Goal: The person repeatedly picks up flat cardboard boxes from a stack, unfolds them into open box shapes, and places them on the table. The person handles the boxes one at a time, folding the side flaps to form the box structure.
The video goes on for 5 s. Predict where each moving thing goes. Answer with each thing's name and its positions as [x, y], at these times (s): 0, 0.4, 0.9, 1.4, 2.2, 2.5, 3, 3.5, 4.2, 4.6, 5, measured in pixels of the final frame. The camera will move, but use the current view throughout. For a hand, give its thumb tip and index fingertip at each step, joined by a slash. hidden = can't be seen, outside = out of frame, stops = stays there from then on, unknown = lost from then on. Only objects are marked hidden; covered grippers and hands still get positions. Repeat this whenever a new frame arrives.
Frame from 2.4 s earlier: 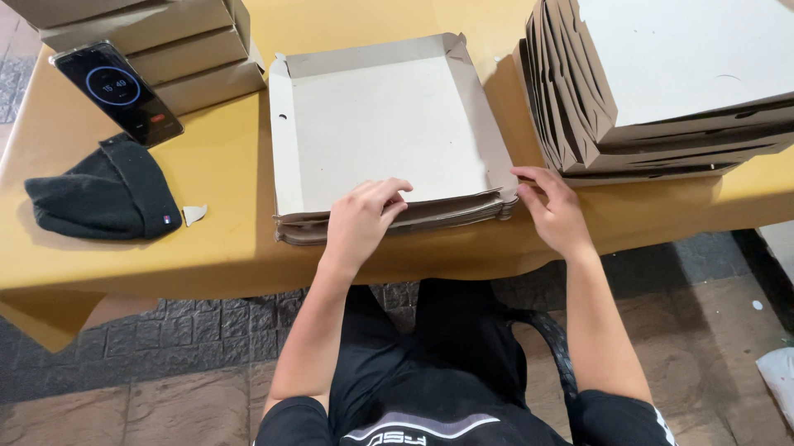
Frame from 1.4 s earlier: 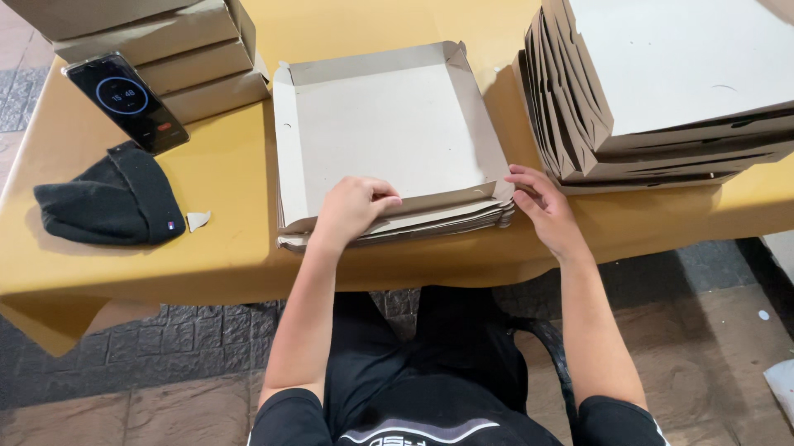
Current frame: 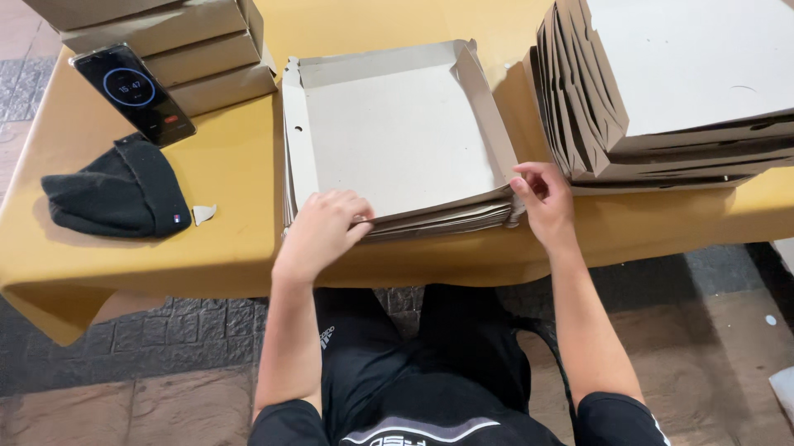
cardboard pizza box tray, white inside: [391, 139] [391, 140] [375, 148] [365, 160] [364, 146] [364, 146] [370, 150] [402, 158] [408, 162] [412, 146] [413, 145]
left hand: [369, 226]/[367, 220] [342, 248]/[345, 242] [350, 264]/[381, 266] [414, 270]/[446, 269] [432, 241]/[442, 222] [427, 251]/[446, 215] [396, 238]/[408, 218] [298, 256]/[313, 254] [410, 283]/[421, 272] [423, 261]/[448, 230] [421, 262]/[451, 232]
right hand: [512, 179]/[517, 171] [516, 169]/[518, 161] [497, 177]/[510, 149] [469, 222]/[455, 196] [462, 244]/[451, 240] [455, 243]/[441, 238] [457, 243]/[454, 218] [514, 217]/[512, 205] [482, 225]/[483, 200] [451, 263]/[438, 260] [438, 262]/[430, 252]

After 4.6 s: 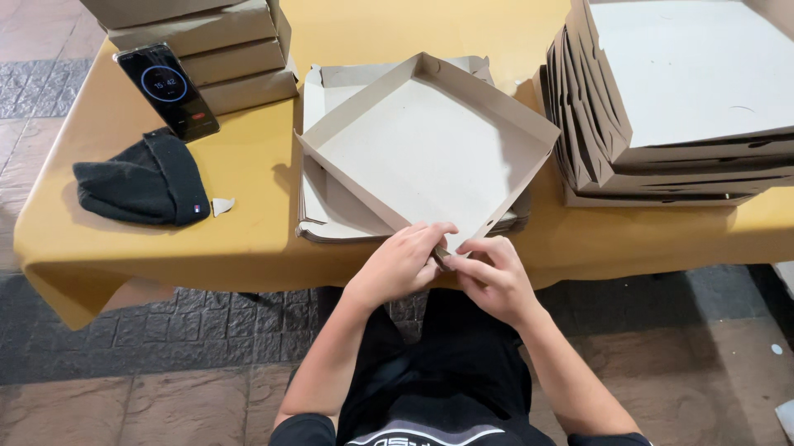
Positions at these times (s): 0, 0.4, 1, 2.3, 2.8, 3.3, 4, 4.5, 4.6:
cardboard pizza box tray, white inside: [426, 151] [427, 150] [428, 162] [435, 165] [438, 157] [436, 153] [385, 158] [434, 120] [455, 115]
left hand: [431, 261]/[457, 233] [429, 262]/[459, 235] [377, 237]/[391, 225] [431, 273]/[433, 270] [439, 274]/[437, 259] [447, 286]/[445, 241] [384, 283]/[382, 281] [400, 282]/[406, 290] [416, 273]/[421, 283]
right hand: [458, 265]/[446, 260] [445, 262]/[438, 252] [463, 268]/[469, 250] [489, 237]/[481, 224] [454, 273]/[441, 271] [446, 258]/[434, 251] [508, 209]/[526, 173] [587, 170]/[611, 156] [618, 173]/[640, 161]

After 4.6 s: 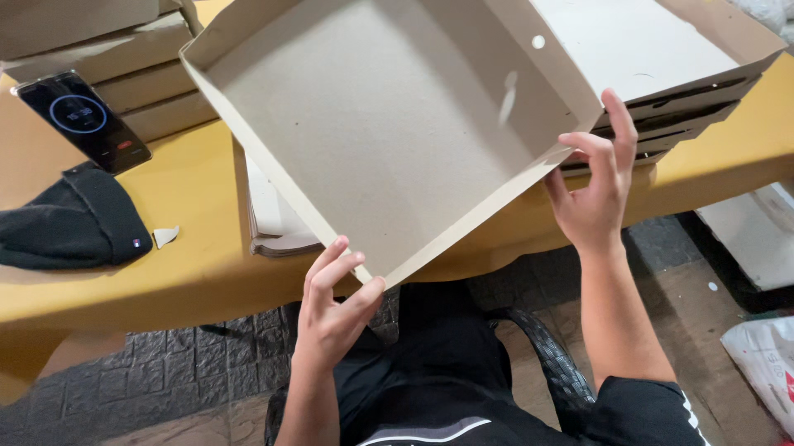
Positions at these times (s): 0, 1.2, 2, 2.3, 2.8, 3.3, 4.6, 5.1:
cardboard pizza box tray, white inside: [391, 118] [642, 18] [626, 18] [622, 29] [612, 44] stops
left hand: [377, 277]/[382, 285] [556, 96]/[578, 85] [561, 91]/[565, 91] [574, 103]/[560, 111] [503, 178]/[513, 150] [373, 234]/[373, 226] [379, 213]/[398, 200] [382, 236]/[387, 220]
right hand: [547, 152]/[563, 139] [762, 61]/[786, 40] [779, 39]/[768, 21] [789, 64]/[760, 51] [681, 93]/[681, 82] [495, 190]/[490, 184] [483, 175]/[485, 173] [474, 188]/[475, 179]

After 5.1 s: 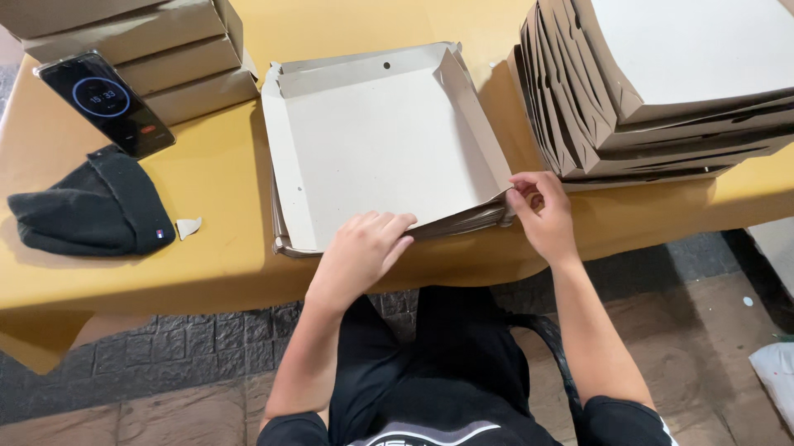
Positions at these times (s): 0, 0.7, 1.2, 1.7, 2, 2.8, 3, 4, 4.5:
cardboard pizza box tray, white inside: [378, 151] [364, 158] [365, 167] [367, 166] [367, 164] [412, 165] [406, 167] [384, 170] [386, 166]
left hand: [408, 239]/[414, 221] [339, 275]/[351, 278] [378, 282]/[382, 255] [389, 281]/[392, 257] [379, 274]/[387, 259] [307, 263]/[323, 259] [333, 277]/[347, 274] [394, 279]/[393, 271] [412, 294]/[408, 262]
right hand: [509, 191]/[512, 181] [499, 186]/[506, 171] [446, 247]/[444, 238] [414, 282]/[402, 282] [408, 275]/[395, 275] [517, 231]/[519, 223] [528, 218]/[528, 204] [417, 293]/[406, 289] [408, 284]/[399, 277]

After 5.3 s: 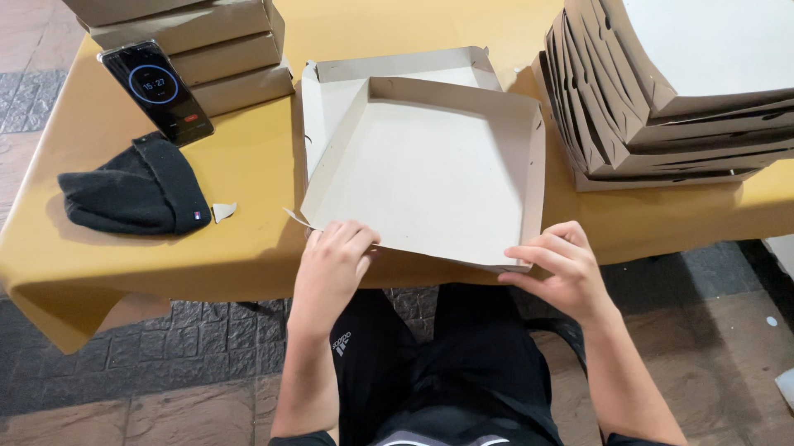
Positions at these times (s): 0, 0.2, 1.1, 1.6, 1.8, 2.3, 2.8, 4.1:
cardboard pizza box tray, white inside: [432, 173] [446, 168] [418, 163] [419, 162] [419, 162] [419, 159] [420, 154] [483, 58]
left hand: [374, 254]/[376, 246] [352, 256]/[359, 252] [421, 284]/[432, 283] [431, 273]/[434, 261] [432, 275]/[430, 264] [439, 292]/[436, 252] [430, 280]/[426, 249] [493, 230]/[484, 226]
right hand: [501, 269]/[507, 252] [543, 245]/[545, 237] [474, 261]/[467, 241] [439, 281]/[427, 278] [444, 284]/[434, 282] [435, 272]/[427, 271] [436, 264]/[428, 258] [581, 240]/[583, 220]

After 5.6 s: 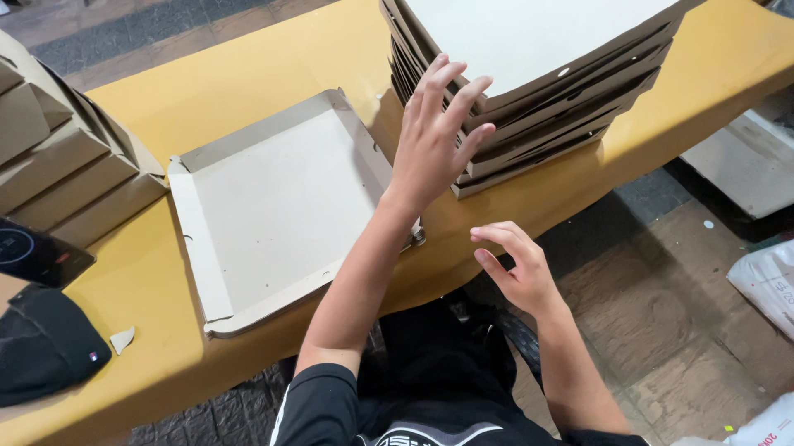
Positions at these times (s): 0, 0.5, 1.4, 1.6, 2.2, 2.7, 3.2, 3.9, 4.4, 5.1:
cardboard pizza box tray with notched flaps: [288, 211] [288, 211] [283, 207] [277, 207] [282, 211] [281, 210] [277, 228] [271, 230] [271, 216] [271, 215]
left hand: [490, 123]/[488, 83] [374, 255]/[373, 238] [347, 256]/[344, 261] [347, 255]/[348, 257] [358, 260]/[359, 259] [259, 318]/[263, 315] [310, 340]/[310, 335] [368, 308]/[381, 299] [382, 277]/[387, 273] [377, 287]/[392, 258]
right hand: [477, 250]/[472, 233] [445, 251]/[438, 234] [424, 207]/[417, 204] [425, 202]/[419, 199] [416, 211]/[416, 201] [413, 207]/[414, 207] [417, 188]/[418, 178] [390, 238]/[383, 216] [396, 266]/[393, 241] [390, 275]/[383, 248]

